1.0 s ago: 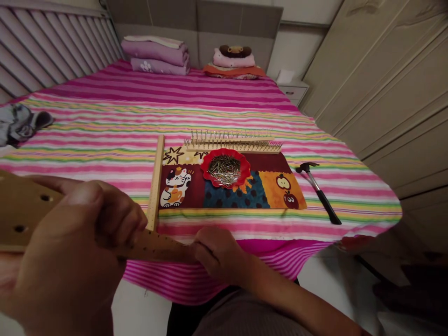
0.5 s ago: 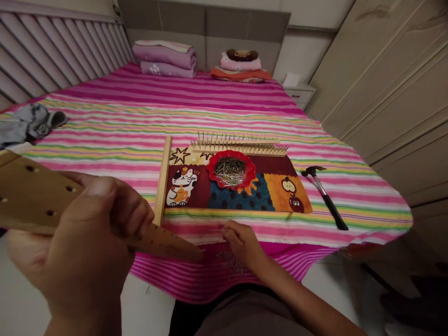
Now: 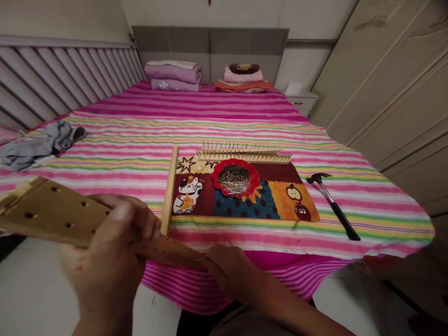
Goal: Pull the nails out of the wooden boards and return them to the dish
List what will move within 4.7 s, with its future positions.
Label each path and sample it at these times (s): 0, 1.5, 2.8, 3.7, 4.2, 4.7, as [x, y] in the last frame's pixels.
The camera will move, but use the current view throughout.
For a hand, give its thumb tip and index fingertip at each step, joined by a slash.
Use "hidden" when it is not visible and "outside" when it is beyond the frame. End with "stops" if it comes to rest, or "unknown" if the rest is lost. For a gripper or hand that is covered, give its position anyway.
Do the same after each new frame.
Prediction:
wooden board with nail holes: [119, 233] [160, 194] stops
bunch of loose nails: [237, 274] [237, 274] [237, 274] [251, 272] [245, 272] [246, 273]
right hand: [205, 261]/[208, 269] [238, 266]/[241, 279] [230, 241]/[226, 240] [256, 276]/[251, 272] [254, 281]/[242, 255] [246, 273]/[238, 252]

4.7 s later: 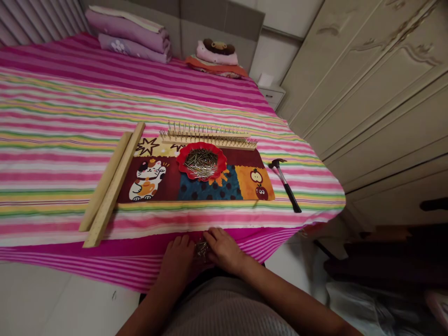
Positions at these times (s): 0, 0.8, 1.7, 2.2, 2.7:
left hand: [195, 251]/[192, 248] [195, 269]/[197, 264] [195, 269]/[196, 273] [194, 269]/[197, 269] [193, 269]/[197, 268]
right hand: [209, 251]/[202, 234] [209, 255]/[197, 238] [204, 256]/[201, 248] [200, 262]/[202, 251] unknown

